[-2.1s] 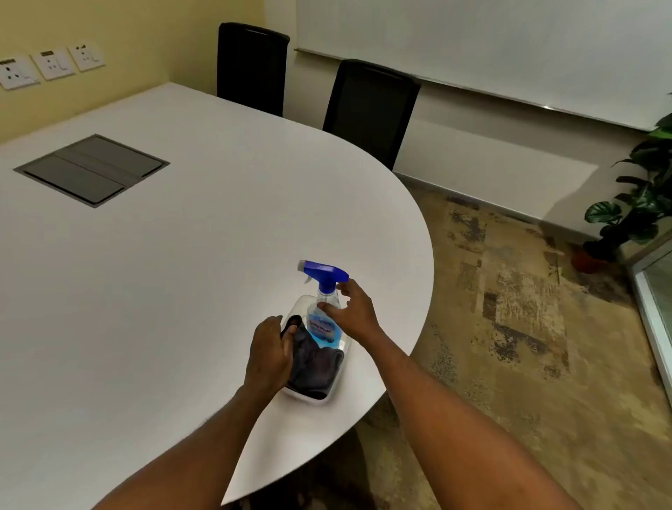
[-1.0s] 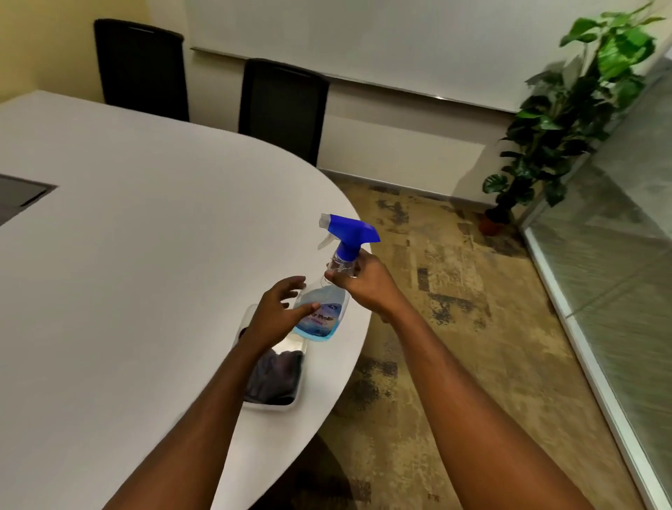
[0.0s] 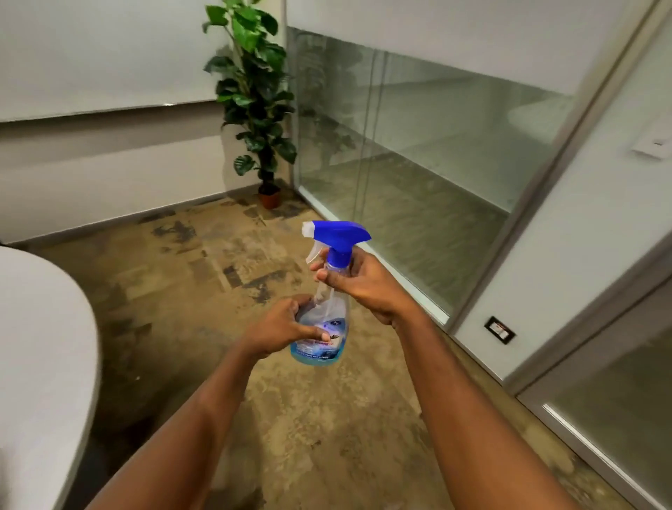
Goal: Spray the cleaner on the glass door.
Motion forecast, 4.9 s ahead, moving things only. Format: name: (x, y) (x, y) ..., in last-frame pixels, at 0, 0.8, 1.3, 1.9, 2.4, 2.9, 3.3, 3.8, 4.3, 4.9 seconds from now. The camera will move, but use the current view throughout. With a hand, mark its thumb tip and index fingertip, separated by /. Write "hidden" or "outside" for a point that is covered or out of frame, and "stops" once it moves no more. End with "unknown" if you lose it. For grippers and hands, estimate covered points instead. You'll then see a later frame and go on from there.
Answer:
clear spray bottle with blue trigger head: (329, 299) (576, 282) outside outside outside outside outside outside outside outside
left hand: (333, 340)/(333, 316) (546, 315)/(559, 303) outside outside outside outside outside outside outside outside
right hand: (323, 273)/(324, 262) (593, 231)/(588, 229) outside outside outside outside outside outside unknown

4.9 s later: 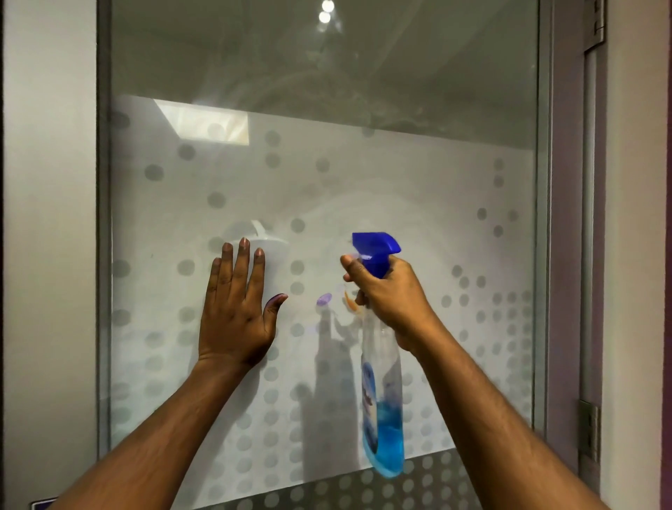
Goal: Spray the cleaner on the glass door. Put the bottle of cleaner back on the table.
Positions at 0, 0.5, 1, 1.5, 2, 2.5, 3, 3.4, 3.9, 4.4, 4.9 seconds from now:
clear spray bottle with blue trigger head: (379, 355) (360, 367) (404, 376) (387, 397) (360, 493) outside hidden hidden hidden hidden hidden
left hand: (280, 288)/(252, 247) (280, 286)/(253, 247) (280, 286)/(252, 248) (282, 289)/(253, 252) (269, 349)/(250, 305) outside unknown
right hand: (345, 254)/(353, 263) (333, 268)/(351, 280) (394, 268)/(397, 280) (362, 289)/(371, 302) (333, 373)/(342, 386) outside unknown

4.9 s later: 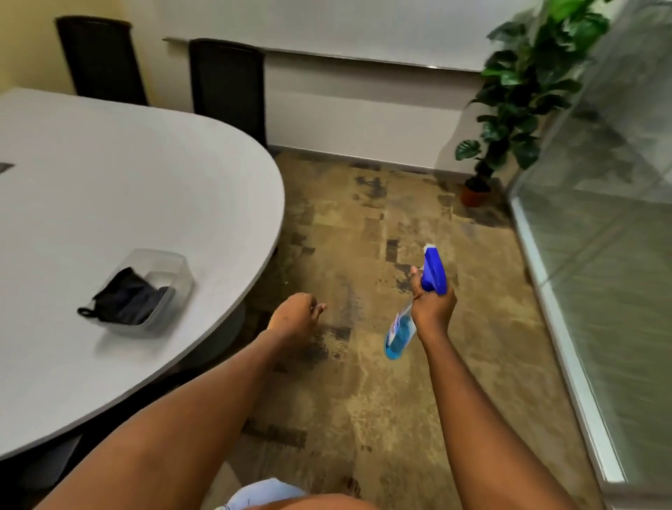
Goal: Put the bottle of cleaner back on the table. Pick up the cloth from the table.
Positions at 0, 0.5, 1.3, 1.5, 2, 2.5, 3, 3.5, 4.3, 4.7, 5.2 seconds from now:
clear spray bottle with blue trigger head: (414, 309) (313, 263) (205, 238) (200, 239) (199, 241) (206, 241) stops
dark gray cloth with black trim: (126, 300) (126, 300) (126, 300) (126, 300) (126, 300) (126, 300) (126, 300) (135, 303) (114, 283) (99, 263) (124, 267)
left hand: (322, 303)/(313, 316) (235, 285)/(231, 293) (112, 283)/(103, 279) (113, 286)/(103, 277) (115, 287)/(107, 281) (119, 284)/(108, 276) (112, 282)/(105, 288) (108, 288)/(111, 292) (102, 276)/(101, 274) (73, 249)/(90, 258) (90, 279)/(115, 265)
right hand: (412, 269)/(415, 283) (305, 231)/(310, 238) (192, 211)/(195, 208) (188, 213)/(190, 210) (187, 216)/(191, 211) (174, 244)/(205, 249) (145, 289)/(158, 282) (154, 296)/(162, 290) (127, 273)/(132, 268) (104, 245)/(95, 234) (161, 240)/(157, 228)

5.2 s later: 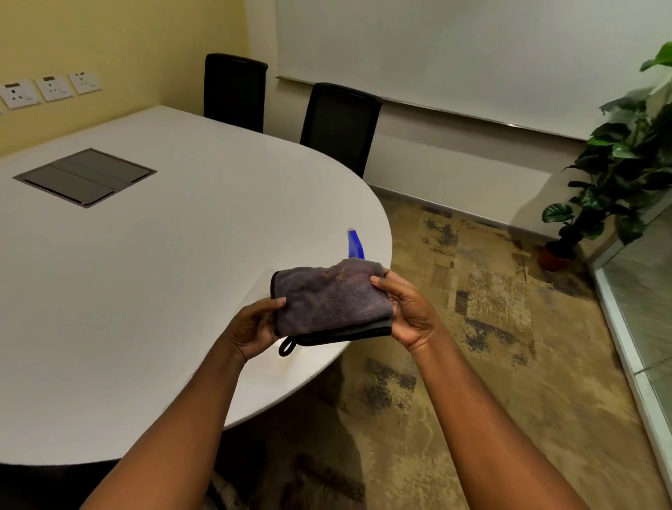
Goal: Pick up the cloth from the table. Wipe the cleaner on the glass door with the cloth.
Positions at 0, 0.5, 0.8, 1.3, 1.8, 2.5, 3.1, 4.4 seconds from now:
dark gray cloth with black trim: (331, 302) (485, 421) (601, 485) outside hidden hidden hidden hidden
left hand: (290, 306)/(305, 294) (435, 405)/(446, 381) (546, 438)/(548, 429) outside unknown
right hand: (372, 283)/(363, 269) (557, 407)/(546, 395) outside/(667, 501) outside unknown

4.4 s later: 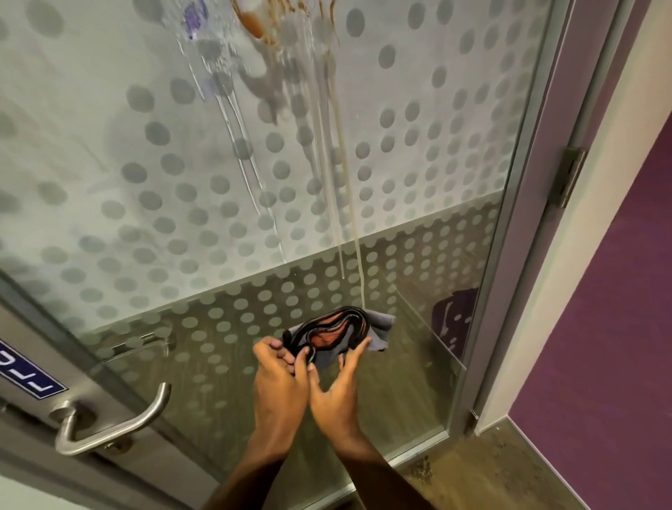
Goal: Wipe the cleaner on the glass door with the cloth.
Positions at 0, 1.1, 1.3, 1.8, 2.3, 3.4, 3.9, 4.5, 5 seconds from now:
dark gray cloth with black trim: (336, 332) (372, 287) (376, 312) (370, 276) (338, 291) (385, 252) (377, 234) (357, 198) (340, 184)
left hand: (299, 349)/(280, 341) (253, 263)/(213, 222) (255, 264)/(216, 221) (249, 271)/(216, 225) (243, 270)/(216, 225) (245, 274)/(216, 229) (236, 255)/(212, 221) (199, 183)/(150, 131) (200, 167)/(136, 108)
right hand: (303, 364)/(365, 335) (329, 293)/(382, 276) (341, 312)/(388, 306) (334, 277)/(379, 271) (298, 310)/(338, 290) (353, 256)/(384, 252) (344, 245)/(380, 230) (314, 210)/(362, 185) (298, 199)/(347, 166)

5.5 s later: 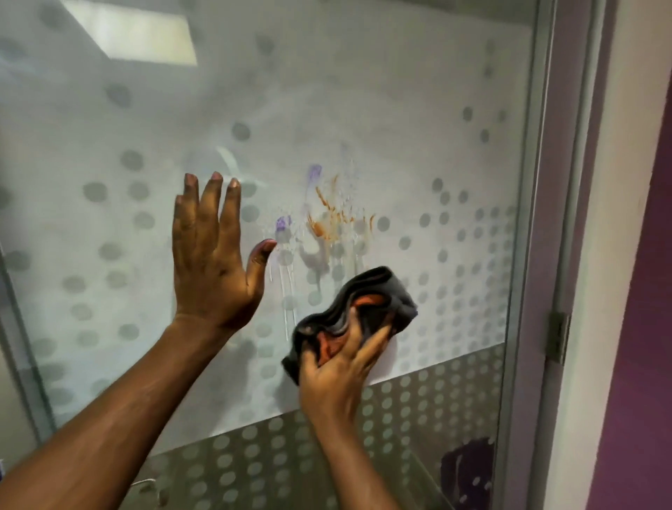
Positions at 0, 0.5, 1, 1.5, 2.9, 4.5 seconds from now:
dark gray cloth with black trim: (351, 321) (381, 251) (368, 188) (300, 210) (311, 284) (278, 421)
left hand: (266, 230)/(226, 179) (231, 195)/(200, 150) (213, 189)/(196, 154) (181, 191)/(163, 150) (212, 247)/(190, 201) (228, 299)/(197, 240)
right hand: (303, 338)/(350, 307) (348, 264)/(389, 236) (335, 202)/(379, 150) (284, 231)/(297, 202) (296, 307)/(299, 265) (264, 454)/(270, 399)

